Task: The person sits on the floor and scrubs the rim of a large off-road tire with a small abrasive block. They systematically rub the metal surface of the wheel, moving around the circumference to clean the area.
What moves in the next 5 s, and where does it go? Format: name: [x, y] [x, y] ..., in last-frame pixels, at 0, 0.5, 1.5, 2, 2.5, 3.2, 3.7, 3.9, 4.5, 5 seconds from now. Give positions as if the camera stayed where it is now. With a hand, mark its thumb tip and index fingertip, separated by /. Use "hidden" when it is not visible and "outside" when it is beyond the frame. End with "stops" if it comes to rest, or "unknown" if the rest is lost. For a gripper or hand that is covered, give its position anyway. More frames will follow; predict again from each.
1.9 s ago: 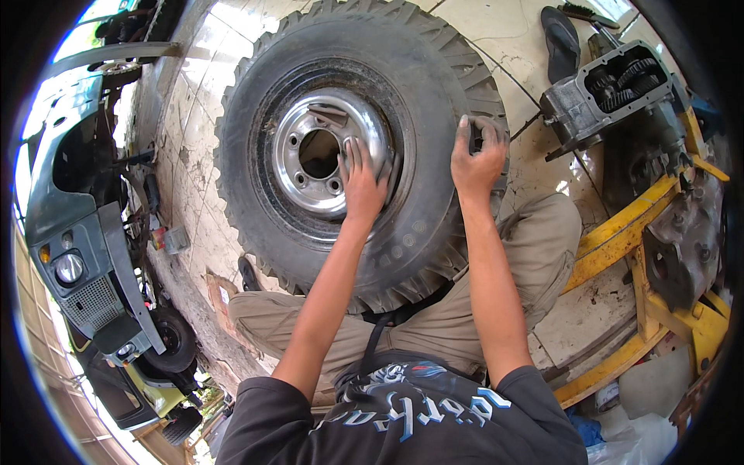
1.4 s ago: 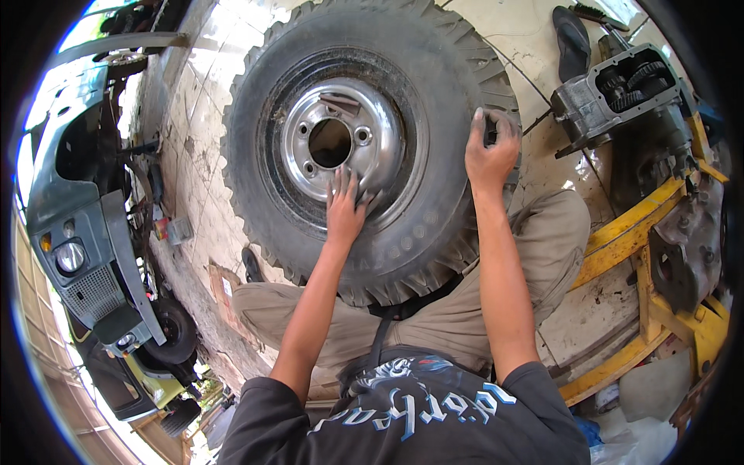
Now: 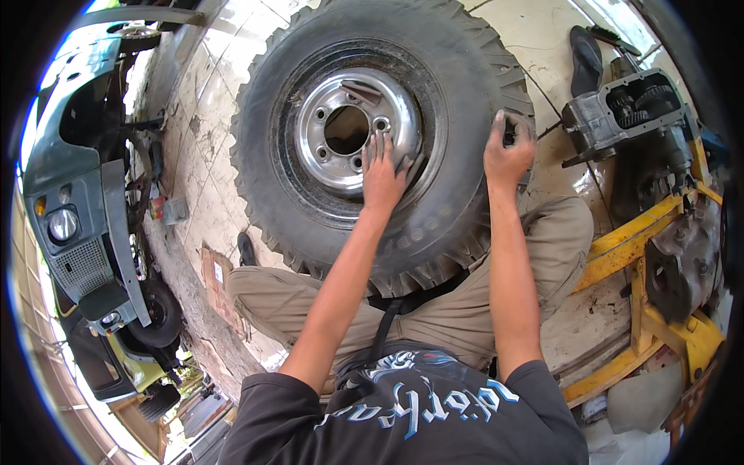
grey folded sandpaper sheet: [413, 170] [414, 168] [388, 185] [382, 197] [352, 196] [380, 205] [409, 191] [425, 133] [422, 123] [413, 95]
small dark abrasive block: [509, 133] [510, 132] [513, 131] [516, 131] [457, 152] [384, 198] [354, 184] [354, 150] hidden hidden
left hand: [406, 166]/[386, 137] [407, 165]/[385, 136] [388, 178]/[356, 160] [376, 192]/[345, 171] [355, 195]/[349, 189] [378, 193]/[381, 195] [362, 171]/[376, 178] [360, 142]/[356, 140] [366, 141]/[352, 137] [366, 144]/[359, 140]
right hand: [499, 114]/[505, 117] [499, 115]/[504, 117] [501, 112]/[507, 116] [504, 113]/[509, 116] [448, 143]/[454, 131] [389, 219]/[387, 197] [406, 194]/[407, 169] [422, 152]/[425, 123] [406, 131]/[420, 109] [404, 104]/[414, 88]

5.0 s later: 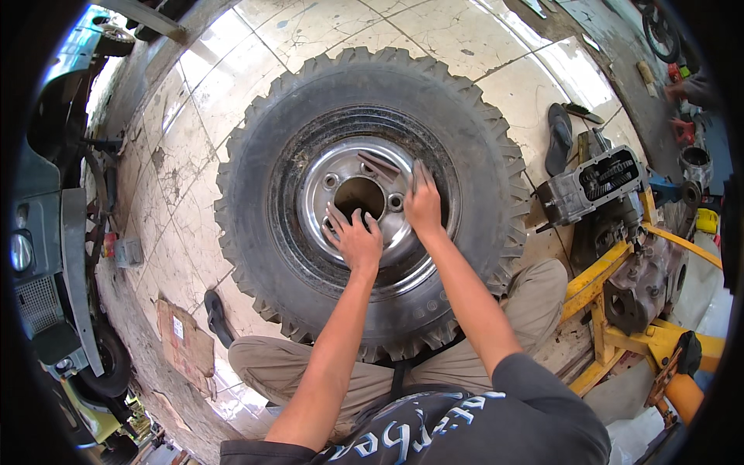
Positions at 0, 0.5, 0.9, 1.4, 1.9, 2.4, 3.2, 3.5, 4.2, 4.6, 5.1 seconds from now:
grey folded sandpaper sheet: [418, 172] [420, 178] [421, 173] [421, 177] [421, 197] [420, 199] [420, 191] [419, 171] [423, 192] [420, 185] [410, 161]
right hand: [410, 181]/[418, 165] [416, 184]/[422, 171] [418, 181]/[422, 165] [415, 192]/[420, 171] [414, 211]/[416, 187] [413, 211]/[416, 186] [410, 205]/[417, 182] [416, 187]/[420, 165] [417, 204]/[419, 182] [413, 199]/[413, 175] [408, 186]/[404, 163]

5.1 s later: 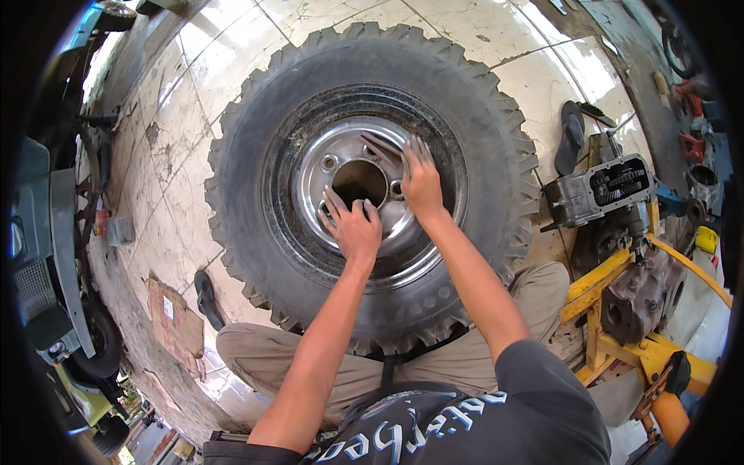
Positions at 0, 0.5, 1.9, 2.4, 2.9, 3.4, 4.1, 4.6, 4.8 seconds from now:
grey folded sandpaper sheet: [415, 146] [414, 138] [510, 202] [499, 184] [500, 184] [497, 179] [496, 186] stops
left hand: [367, 203]/[359, 203] [368, 201]/[359, 201] [388, 209]/[379, 184] [417, 196]/[405, 160] [394, 233]/[412, 212] [409, 209]/[424, 186] [399, 228]/[411, 199] [381, 243]/[373, 220] [398, 228]/[383, 211]
right hand: [411, 172]/[408, 148] [412, 157]/[411, 137] [509, 192]/[509, 177] [502, 189]/[499, 175] [502, 186]/[498, 174] [501, 182]/[496, 172] [502, 185]/[493, 180] stops

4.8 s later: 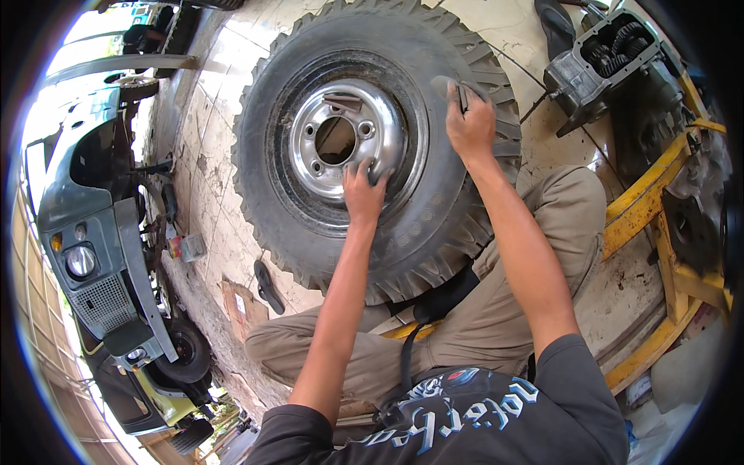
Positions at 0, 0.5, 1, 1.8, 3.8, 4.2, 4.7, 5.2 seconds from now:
grey folded sandpaper sheet: [449, 91] [451, 91] [451, 92] [458, 91] [399, 122] [391, 123] [397, 111] [399, 109]
small dark abrasive block: [372, 174] [364, 181] [372, 133] hidden hidden hidden hidden hidden
left hand: [388, 170]/[370, 158] [377, 170]/[368, 168] [386, 131]/[377, 135] [389, 182]/[369, 161] [359, 144]/[349, 148] [354, 157]/[355, 159] [360, 152]/[362, 157] [361, 149]/[364, 156]
right hand: [448, 87]/[451, 87] [453, 84]/[453, 85] [453, 87]/[453, 87] [462, 84]/[460, 84] [389, 141]/[394, 118] [368, 147]/[383, 119] [379, 126]/[388, 105] [389, 119]/[397, 99]

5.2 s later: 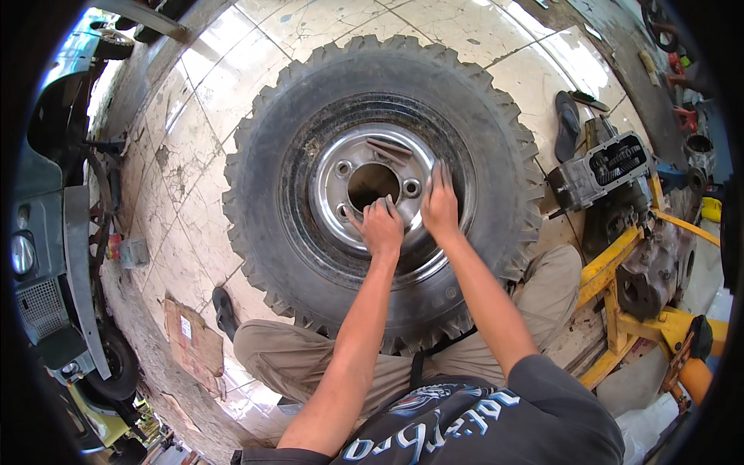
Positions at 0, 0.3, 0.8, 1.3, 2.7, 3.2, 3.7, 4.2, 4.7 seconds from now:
grey folded sandpaper sheet: [439, 172] [440, 183] [438, 194] [438, 191] [433, 194] [454, 220] [516, 207] [518, 202] [510, 203]
left hand: [388, 199]/[383, 204] [387, 199]/[383, 205] [386, 200]/[383, 206] [386, 201]/[383, 206] [383, 201]/[378, 206] [384, 192]/[373, 192] [429, 215]/[394, 179] [416, 232]/[381, 193] [377, 168]/[379, 144]
right hand: [430, 180]/[438, 161] [429, 187]/[436, 171] [428, 201]/[433, 183] [432, 197]/[433, 183] [425, 203]/[427, 184] [451, 219]/[451, 204] [506, 199]/[507, 186] [505, 197]/[504, 186] [498, 196]/[502, 184]

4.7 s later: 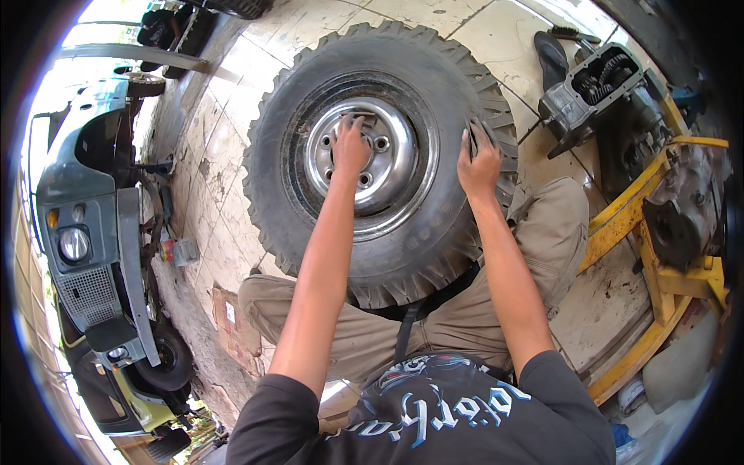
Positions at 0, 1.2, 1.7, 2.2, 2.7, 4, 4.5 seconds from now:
grey folded sandpaper sheet: [474, 136] hidden [359, 186] stops
small dark abrasive block: hidden hidden [422, 183] [480, 137] [474, 139] [480, 144] [478, 145]
brown folded sandpaper strip: [362, 120] [395, 188] [406, 172] [417, 170] [414, 168] [418, 161] [415, 155]
left hand: [361, 138]/[359, 116] [390, 169]/[392, 168] [405, 165]/[407, 166] [413, 172]/[406, 166] [410, 173]/[391, 153] [414, 173]/[389, 162] [411, 162]/[385, 155]
right hand: [466, 134]/[471, 124] [397, 187]/[402, 179] [409, 180]/[413, 173] [470, 127]/[473, 124] [462, 126]/[469, 126] [463, 131]/[469, 131] [461, 132]/[467, 131]

